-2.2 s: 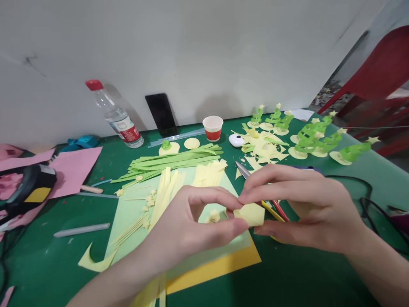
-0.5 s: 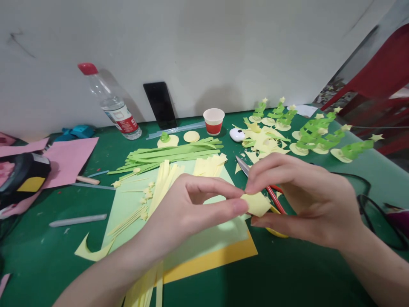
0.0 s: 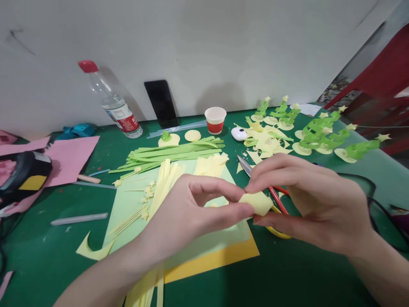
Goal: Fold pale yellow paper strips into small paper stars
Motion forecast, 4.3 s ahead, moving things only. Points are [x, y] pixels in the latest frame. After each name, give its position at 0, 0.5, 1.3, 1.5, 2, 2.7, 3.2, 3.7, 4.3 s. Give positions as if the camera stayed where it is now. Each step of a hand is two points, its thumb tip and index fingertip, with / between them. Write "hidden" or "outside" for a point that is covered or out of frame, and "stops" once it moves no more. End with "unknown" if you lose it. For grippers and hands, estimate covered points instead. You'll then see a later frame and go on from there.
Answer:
left hand: [249, 216]/[254, 212] [248, 215]/[251, 214] [249, 194]/[250, 213] [248, 197]/[263, 215] [249, 199]/[265, 215] [249, 201]/[247, 216] [257, 209]/[246, 219] [243, 201]/[236, 227] [239, 195]/[232, 224]
right hand: [247, 214]/[244, 206] [246, 214]/[238, 208] [252, 202]/[242, 202] [257, 202]/[246, 200] [261, 201]/[243, 198] [263, 199]/[245, 198] [259, 200]/[242, 210] [254, 205]/[242, 208] [249, 199]/[237, 200]

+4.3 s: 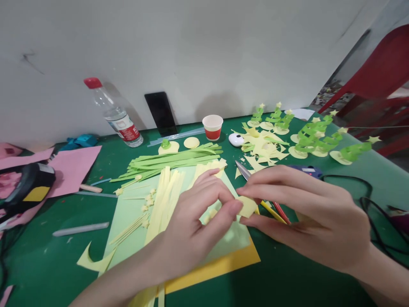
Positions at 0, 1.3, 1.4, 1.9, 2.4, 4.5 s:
folded pale yellow paper pentagon: hidden [247, 195] [245, 194] [233, 216] stops
left hand: [234, 201]/[228, 229] [239, 194]/[236, 202] [238, 193]/[236, 204] [195, 176]/[198, 181] [198, 179]/[198, 172] [263, 252]/[252, 264]
right hand: [243, 205]/[232, 206] [243, 197]/[248, 211] [240, 196]/[245, 210] [228, 216]/[233, 219] [229, 211]/[237, 215] unknown

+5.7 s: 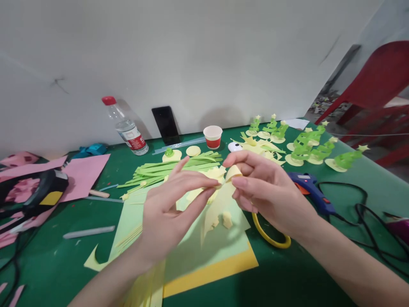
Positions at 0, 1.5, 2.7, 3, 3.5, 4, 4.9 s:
long pale yellow paper strip: [225, 182] [208, 190] [208, 194] [219, 197] [225, 182] [218, 196] [212, 202]
left hand: [208, 187]/[221, 191] [213, 191]/[210, 193] [208, 194]/[218, 210] [207, 208]/[238, 205] [206, 183]/[220, 187] [213, 197]/[224, 189] [222, 204]/[221, 203]
right hand: [227, 180]/[225, 170] [216, 196]/[218, 213] [206, 208]/[223, 198] [215, 200]/[224, 188] [222, 185]/[221, 186] [216, 195]/[221, 180] [214, 207]/[227, 216]

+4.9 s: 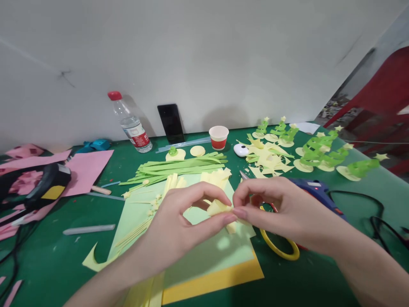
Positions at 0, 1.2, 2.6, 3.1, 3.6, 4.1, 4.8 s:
long pale yellow paper strip: [222, 209] [227, 216] [232, 211] [231, 205] [232, 218] [231, 221] [233, 213]
left hand: [233, 212]/[232, 211] [234, 214]/[231, 206] [228, 207]/[229, 230] [220, 197]/[221, 212] [227, 206]/[228, 228] [227, 206]/[226, 226] [232, 204]/[231, 224]
right hand: [224, 214]/[238, 226] [223, 214]/[243, 240] [230, 207]/[259, 235] [235, 211]/[261, 231] [229, 209]/[252, 237] [230, 212]/[249, 237] [224, 203]/[242, 223]

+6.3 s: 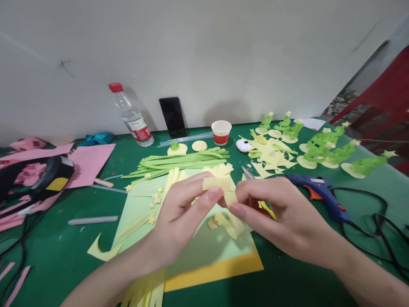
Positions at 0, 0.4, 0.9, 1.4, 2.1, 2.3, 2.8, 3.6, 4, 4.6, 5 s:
long pale yellow paper strip: [227, 191] [226, 202] [226, 201] [232, 218] [232, 197] [235, 208] [237, 218] [236, 217] [235, 218] [232, 211] [232, 211]
left hand: [222, 187]/[229, 216] [234, 201]/[234, 214] [236, 203]/[237, 211] [231, 202]/[246, 219] [231, 191]/[235, 197] [235, 199]/[232, 222] [236, 208]/[232, 238] [232, 202]/[227, 235] [228, 202]/[224, 234] [231, 200]/[234, 225] [230, 197]/[234, 221]
right hand: [227, 206]/[257, 227] [227, 212]/[265, 232] [227, 213]/[264, 234] [227, 224]/[266, 245] [228, 203]/[257, 236] [229, 210]/[257, 234] [236, 215]/[263, 242] [231, 212]/[264, 233] [232, 210]/[263, 234] [229, 200]/[250, 229] [226, 209]/[257, 234]

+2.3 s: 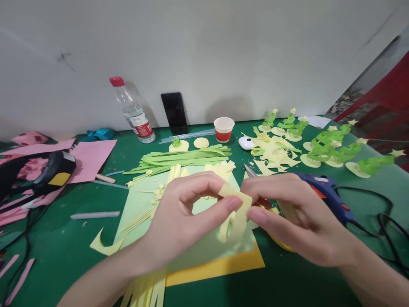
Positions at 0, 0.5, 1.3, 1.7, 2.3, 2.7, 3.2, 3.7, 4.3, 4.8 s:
long pale yellow paper strip: [241, 206] [242, 216] [242, 215] [241, 215] [237, 209] [237, 208] [243, 212] [207, 188] [210, 189] [214, 197]
left hand: [240, 196]/[238, 219] [241, 205]/[237, 236] [238, 199]/[232, 233] [233, 199]/[230, 232] [236, 197]/[239, 223] [236, 194]/[239, 219] [243, 213]/[244, 195] [242, 182]/[229, 198] [247, 184]/[231, 196] [244, 192]/[241, 196]
right hand: [235, 207]/[263, 232] [241, 213]/[269, 241] [237, 209]/[271, 232] [237, 207]/[269, 232] [234, 197]/[255, 227] [231, 206]/[263, 232] [243, 187]/[279, 214] [228, 200]/[259, 221] [230, 199]/[268, 219] [232, 203]/[270, 227]

